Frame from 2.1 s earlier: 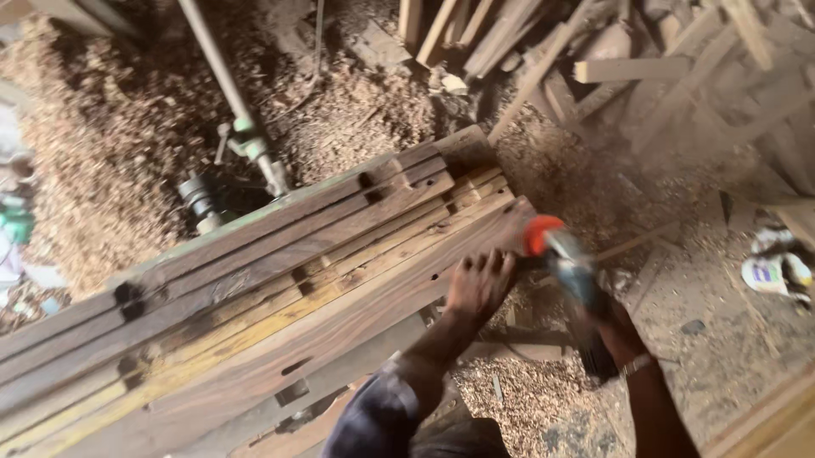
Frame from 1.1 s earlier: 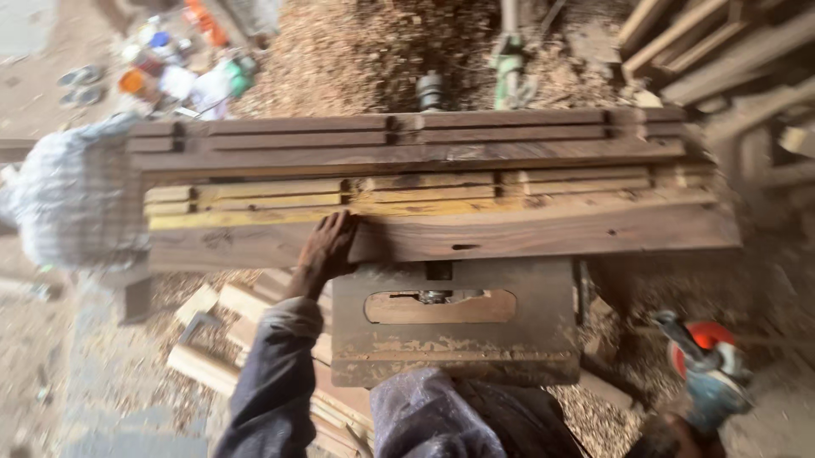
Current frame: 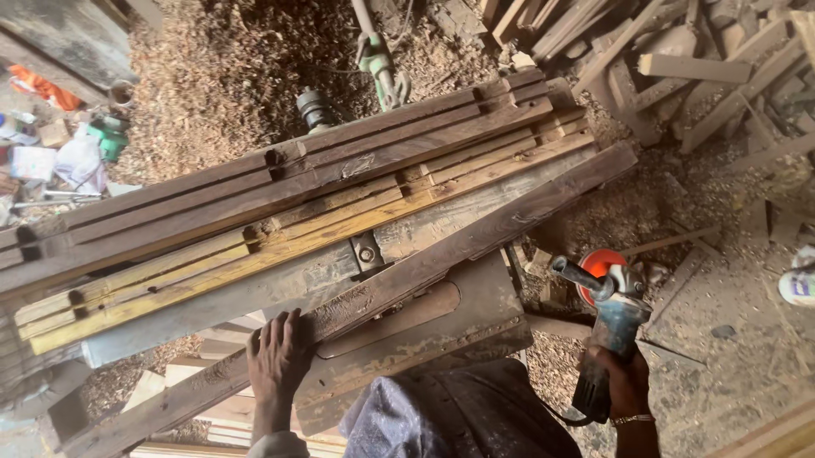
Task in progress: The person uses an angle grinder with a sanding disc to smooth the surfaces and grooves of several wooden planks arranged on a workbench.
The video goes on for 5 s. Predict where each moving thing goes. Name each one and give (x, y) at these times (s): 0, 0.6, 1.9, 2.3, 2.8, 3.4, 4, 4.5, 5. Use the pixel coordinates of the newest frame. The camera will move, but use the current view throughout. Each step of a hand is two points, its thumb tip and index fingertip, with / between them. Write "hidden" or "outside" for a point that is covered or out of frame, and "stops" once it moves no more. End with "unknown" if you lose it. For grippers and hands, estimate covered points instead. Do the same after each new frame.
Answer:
angle grinder with orange disc: (618, 318) (619, 319) (721, 335) (699, 337) (685, 318) (554, 290) (367, 330) (446, 296) (396, 315)
dark brown wooden plank: (376, 294) (380, 288) (384, 392) stops
yellowish grooved wooden plank: (331, 224) (331, 224) (331, 229) (331, 226) (340, 246) (375, 293) stops
left hand: (318, 343)/(294, 306) (389, 314)/(363, 264) (335, 264)/(311, 228) (335, 244)/(308, 211) (369, 261)/(334, 208) (395, 308)/(353, 264) (336, 370)/(325, 375) (414, 329)/(398, 327) (372, 357)/(359, 359)
right hand: (596, 350)/(600, 332) (596, 354)/(599, 338) (662, 308)/(666, 298) (637, 326)/(642, 317) (618, 331)/(623, 324) (556, 351)/(555, 330) (387, 345)/(401, 314) (472, 317)/(469, 307) (420, 334)/(426, 320)

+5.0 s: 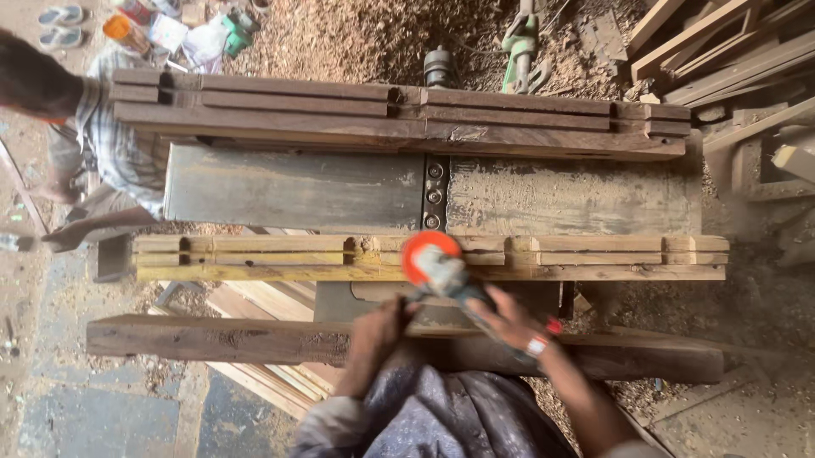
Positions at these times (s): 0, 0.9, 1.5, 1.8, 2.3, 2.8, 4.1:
angle grinder with orange disc: (452, 280) (559, 283) (421, 278) (517, 277) (652, 279) (629, 280) (662, 286)
left hand: (414, 307)/(399, 304) (522, 301)/(502, 299) (392, 309)/(377, 318) (488, 302)/(471, 306) (608, 297)/(622, 277) (602, 298)/(598, 282) (635, 302)/(636, 284)
right hand: (472, 305)/(475, 297) (583, 312)/(575, 310) (444, 300)/(447, 295) (542, 305)/(544, 300) (664, 314)/(660, 308) (638, 315)/(631, 310) (664, 323)/(666, 319)

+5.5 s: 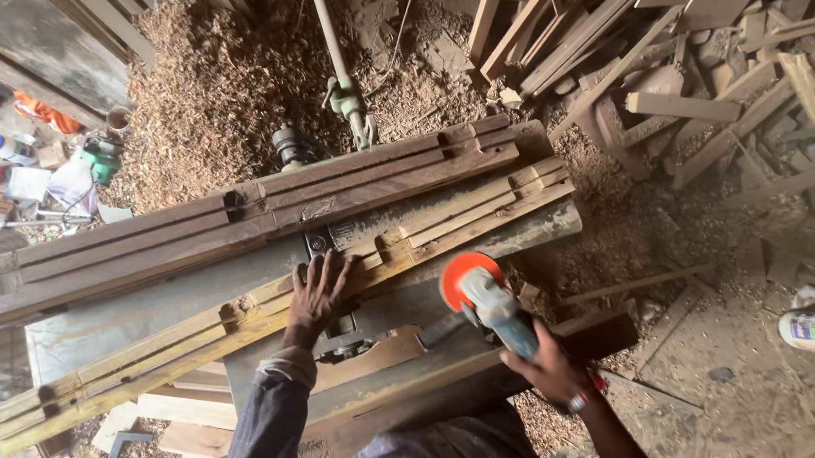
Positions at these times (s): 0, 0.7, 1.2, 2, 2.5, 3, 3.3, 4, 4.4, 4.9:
angle grinder with orange disc: (497, 309) (457, 283) (536, 244) (611, 224) (604, 223) (457, 284) (393, 312) (241, 380) (145, 425) (261, 373)
left hand: (362, 305)/(349, 257) (428, 320)/(415, 318) (486, 270)/(502, 256) (535, 238)/(554, 217) (543, 230)/(570, 215) (433, 316)/(417, 322) (365, 350)/(350, 357) (225, 426)/(213, 441) outside (245, 417)/(237, 431)
right hand: (507, 357)/(519, 322) (478, 324)/(489, 289) (544, 286)/(555, 262) (609, 257)/(622, 238) (603, 258)/(612, 238) (478, 322)/(487, 291) (412, 350)/(423, 314) (261, 416)/(273, 372) (172, 447)/(178, 408) (282, 409)/(295, 362)

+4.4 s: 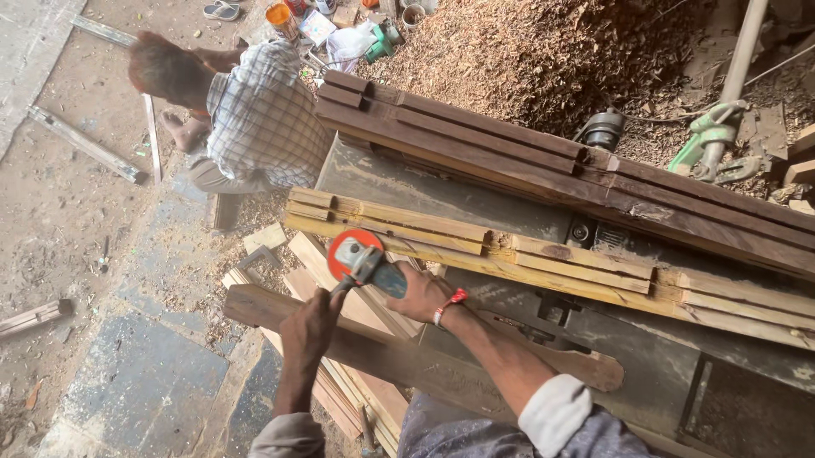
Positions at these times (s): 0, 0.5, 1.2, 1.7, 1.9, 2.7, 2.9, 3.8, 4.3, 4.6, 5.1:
angle grinder with orange disc: (371, 266) (481, 298) (406, 245) (453, 252) (498, 266) (395, 235) (484, 252) (666, 323) outside outside outside
yellowish grooved wooden plank: (573, 270) (573, 270) (573, 270) (573, 270) (573, 270) (573, 270) (573, 270) (573, 270) (562, 252) (546, 283) (541, 255)
left hand: (344, 296)/(327, 306) (448, 322)/(428, 326) (375, 276)/(357, 283) (420, 274)/(402, 278) (463, 285)/(443, 288) (364, 261)/(350, 264) (448, 276)/(430, 279) (639, 329)/(607, 317) (593, 291)/(602, 233) (572, 333)/(599, 277) (592, 273)/(604, 239)
right hand: (391, 301)/(398, 272) (489, 342)/(510, 311) (417, 265)/(431, 256) (464, 271)/(477, 266) (509, 288)/(522, 287) (407, 255)/(425, 243) (495, 279)/(510, 276) (671, 357)/(678, 350) outside outside outside

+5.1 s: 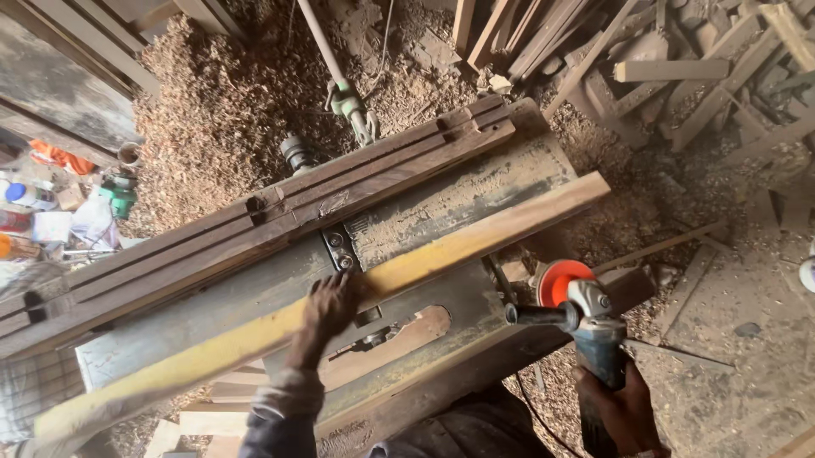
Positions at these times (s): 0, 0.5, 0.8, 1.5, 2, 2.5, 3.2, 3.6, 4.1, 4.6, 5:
angle grinder with orange disc: (596, 331) (566, 327) (545, 323) (376, 331) (283, 370) (146, 442) (175, 415) (110, 442) (186, 393) (278, 355) (178, 394)
yellowish grooved wooden plank: (337, 300) (358, 304) (363, 290) (361, 298) stops
left hand: (368, 288)/(355, 257) (389, 313)/(367, 291) (387, 290)/(356, 260) (320, 393)/(309, 380) (273, 407)/(260, 418) outside (176, 449)/(171, 456) outside (182, 425)/(178, 435) (271, 390)/(263, 399) (175, 429)/(163, 429)
right hand: (581, 371)/(591, 351) (556, 368)/(565, 347) (538, 365)/(548, 339) (397, 368)/(405, 318) (321, 379)/(332, 341) (168, 447)/(187, 408) (199, 421)/(216, 382) (128, 448)/(147, 412) (205, 402)/(227, 366) (307, 370)/(331, 332) (205, 404)/(225, 368)

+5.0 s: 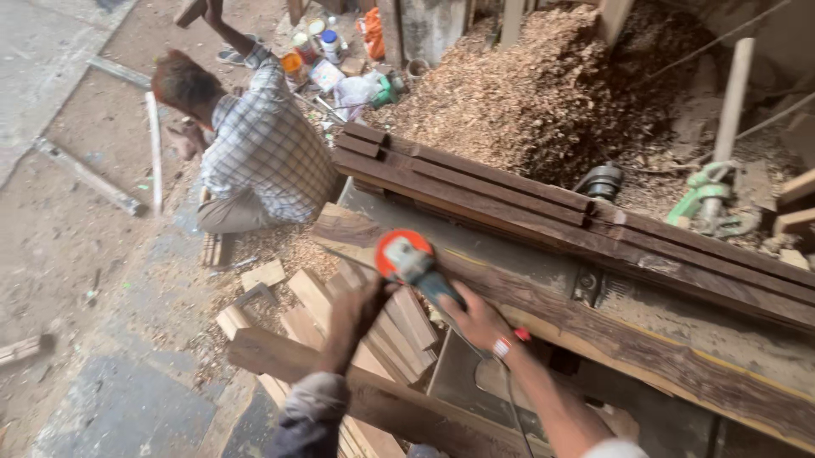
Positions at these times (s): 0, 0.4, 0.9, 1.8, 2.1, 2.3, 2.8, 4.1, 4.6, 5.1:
angle grinder with orange disc: (419, 270) (359, 235) (428, 274) (583, 352) (639, 389) (624, 385) (463, 318) (682, 437) (553, 363) (667, 429)
left hand: (396, 290)/(380, 279) (337, 257)/(320, 256) (404, 291)/(384, 295) (560, 363)/(535, 351) (618, 398)/(594, 372) (600, 394)/(574, 367) (440, 335)/(426, 327) (663, 446)/(634, 423) (525, 377)/(509, 359) (660, 442)/(632, 424)
right hand: (445, 301)/(457, 284) (381, 259)/(388, 245) (454, 300)/(467, 282) (611, 397)/(612, 378) (663, 446)/(654, 424) (649, 441)/(647, 422) (487, 354)/(483, 337) outside (593, 407)/(583, 379) outside

